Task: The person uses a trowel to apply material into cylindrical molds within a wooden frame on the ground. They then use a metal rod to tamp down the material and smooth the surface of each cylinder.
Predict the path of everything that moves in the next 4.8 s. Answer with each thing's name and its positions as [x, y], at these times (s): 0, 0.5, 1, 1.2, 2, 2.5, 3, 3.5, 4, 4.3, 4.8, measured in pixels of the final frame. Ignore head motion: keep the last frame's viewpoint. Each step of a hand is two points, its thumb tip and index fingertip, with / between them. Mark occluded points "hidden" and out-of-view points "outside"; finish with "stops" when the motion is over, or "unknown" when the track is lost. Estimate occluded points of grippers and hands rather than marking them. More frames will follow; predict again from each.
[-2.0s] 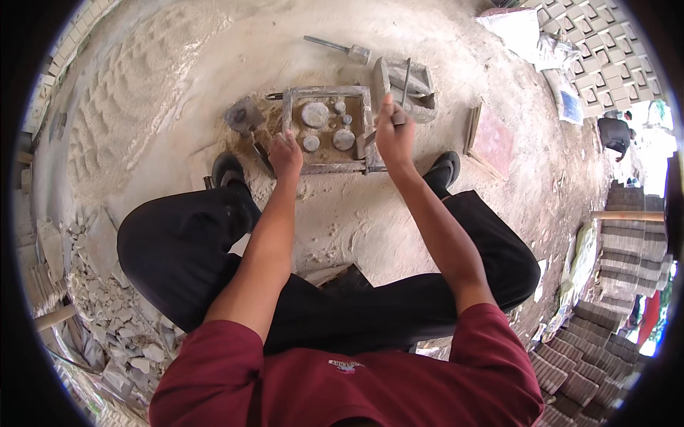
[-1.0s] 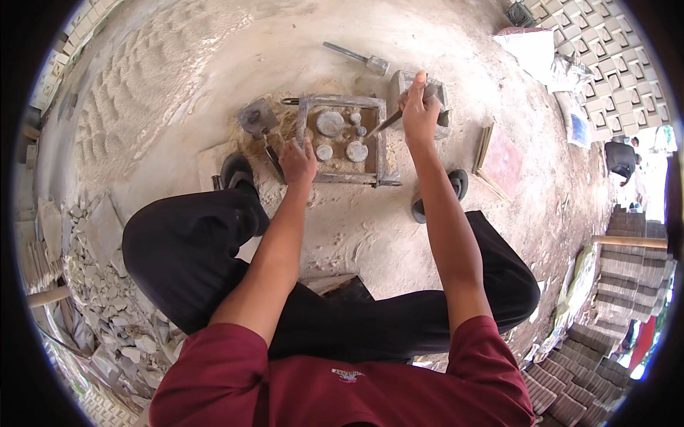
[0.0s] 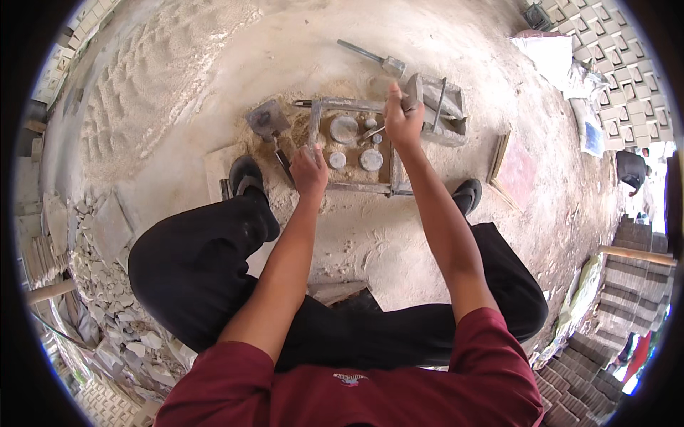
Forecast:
metal tamping tool with wooden handle: [387, 123] [399, 117] [405, 122] [407, 108] [397, 93] [377, 88] [349, 81] [340, 91] [349, 112] [339, 129] [350, 151]
left hand: [317, 146]/[307, 149] [315, 145]/[306, 149] [316, 146]/[308, 151] [317, 146]/[308, 152] [316, 151]/[306, 153] [313, 136]/[306, 136] [299, 125]/[301, 121] [297, 128]/[303, 125] [304, 148]/[315, 143] [286, 150]/[299, 146] [286, 151]/[298, 146]
right hand: [393, 85]/[390, 114] [410, 82]/[401, 107] [413, 80]/[408, 107] [423, 76]/[413, 101] [410, 58]/[396, 81] [385, 56]/[379, 82] [338, 56]/[341, 83] [337, 66]/[352, 88] [336, 99]/[342, 116] [331, 107]/[335, 128] [329, 134]/[333, 156]

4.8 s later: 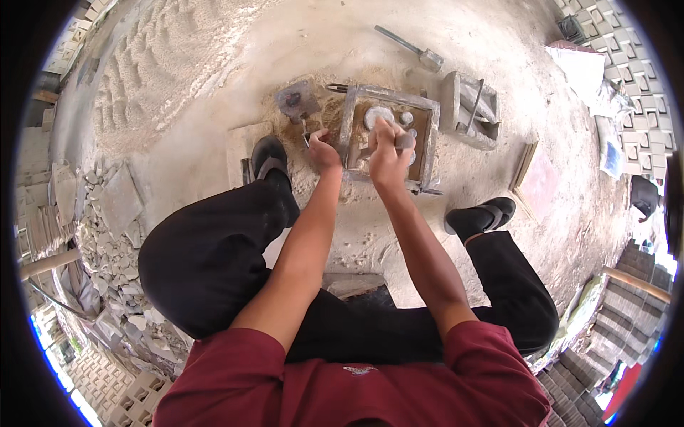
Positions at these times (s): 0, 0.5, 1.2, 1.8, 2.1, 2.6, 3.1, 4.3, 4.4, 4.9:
metal tamping tool with wooden handle: [390, 147] [378, 155] [404, 161] [429, 170] [420, 156] [400, 138] [372, 115] [356, 121] [355, 121] [364, 122]
left hand: [315, 135]/[328, 130] [321, 144]/[334, 143] [316, 138]/[317, 143] [326, 136]/[333, 142] [326, 139]/[334, 143] [325, 142]/[330, 143] [321, 141]/[325, 140] [375, 104]/[368, 117] [375, 87]/[369, 111] [374, 91]/[369, 119]
right hand: [371, 127]/[371, 150] [366, 128]/[378, 151] [385, 150]/[399, 163] [420, 172]/[427, 178] [416, 139]/[419, 153] [388, 118]/[394, 134] [353, 88]/[358, 111] [387, 103]/[401, 80] [435, 105]/[443, 81] [453, 122]/[459, 105]

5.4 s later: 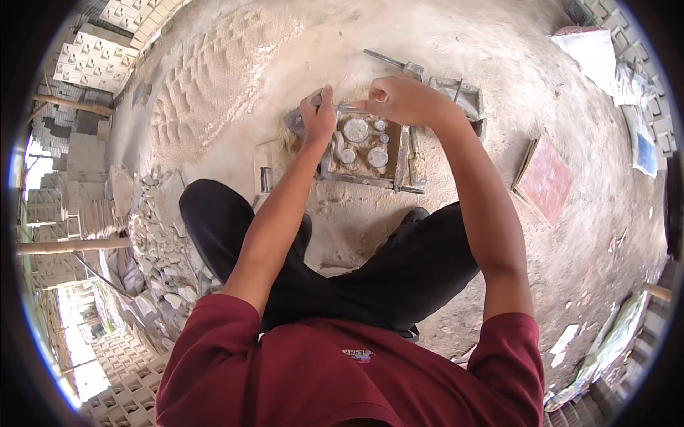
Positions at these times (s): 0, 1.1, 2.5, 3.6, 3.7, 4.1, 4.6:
metal tamping tool with wooden handle: [326, 121] [325, 115] [314, 145] [320, 95] [322, 97] [332, 95] [341, 85]
left hand: [330, 88]/[332, 108] [329, 95]/[327, 117] [323, 124]/[323, 144] [328, 75]/[326, 94] [330, 76]/[328, 94] [345, 71]/[347, 73] [316, 129]/[321, 137]
right hand: [357, 108]/[385, 105] [385, 141]/[409, 129] [377, 153]/[402, 144] [366, 145]/[394, 133] [367, 146]/[394, 134] [368, 111]/[382, 100] [323, 79]/[339, 93]

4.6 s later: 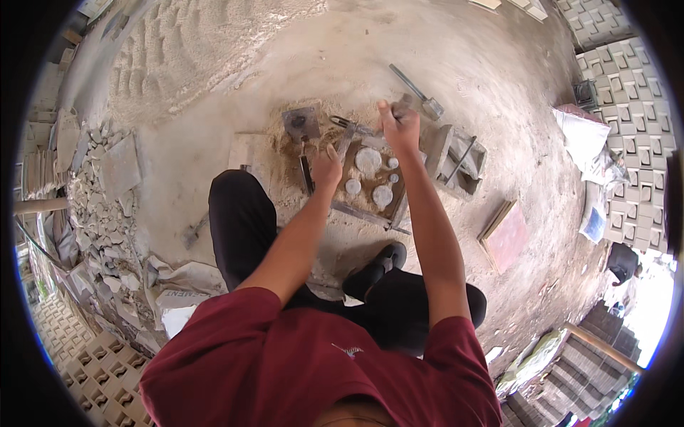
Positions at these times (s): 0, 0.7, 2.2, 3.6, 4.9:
metal tamping tool with wooden handle: [392, 120] [397, 131] [436, 164] [401, 140] [377, 179]
left hand: [329, 139]/[326, 145] [336, 150]/[335, 159] [335, 147]/[335, 159] [338, 152]/[337, 162] [341, 147]/[342, 160]
right hand: [376, 106]/[383, 125] [403, 109]/[402, 132] [444, 153]/[431, 170] [404, 121]/[400, 143] [372, 170]/[373, 184]

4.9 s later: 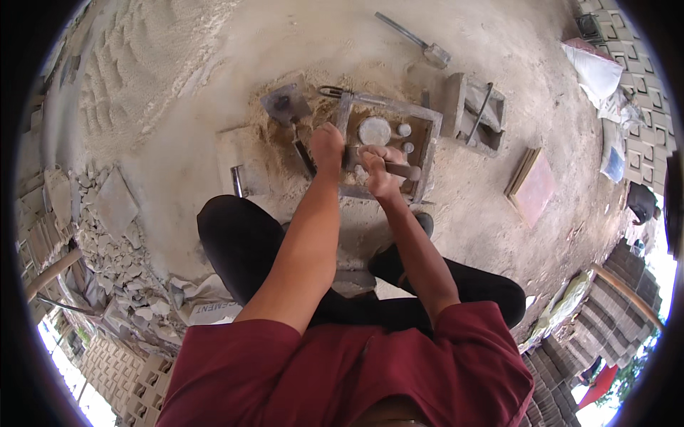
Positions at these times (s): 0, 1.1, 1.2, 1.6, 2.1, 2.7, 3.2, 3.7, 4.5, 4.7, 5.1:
metal tamping tool with wooden handle: [378, 163] [378, 197] [374, 199] [389, 201] [408, 194] [389, 171] [407, 175] [448, 168] [437, 164] [431, 168] [444, 167]
right hand: [370, 155]/[375, 171] [372, 201]/[384, 203] [360, 204]/[382, 205] [383, 211]/[396, 207] [404, 193]/[408, 202] [361, 158]/[376, 168] [392, 173]/[406, 176] [459, 155]/[452, 178] [438, 134]/[424, 158] [447, 142]/[432, 167] [442, 160]/[449, 172]

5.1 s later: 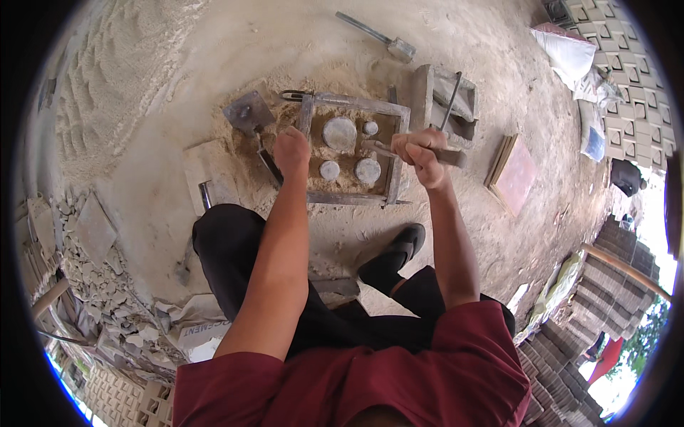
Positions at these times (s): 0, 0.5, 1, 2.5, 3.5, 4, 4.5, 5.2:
metal tamping tool with wooden handle: [414, 153] [411, 161] [416, 170] [365, 89] [428, 156] [409, 195] [413, 194] [399, 207]
left hand: [288, 127]/[292, 138] [289, 127]/[292, 137] [289, 126]/[294, 137] [292, 126]/[297, 140] [290, 123]/[288, 134] [290, 122]/[293, 132] [293, 152]/[292, 158] [284, 149]/[289, 157]
right hand: [410, 145]/[420, 158] [396, 162]/[404, 163] [396, 172]/[407, 173] [354, 91]/[371, 99] [423, 138]/[414, 158] [427, 168]/[408, 188] [448, 176]/[425, 195] [430, 177]/[405, 201]

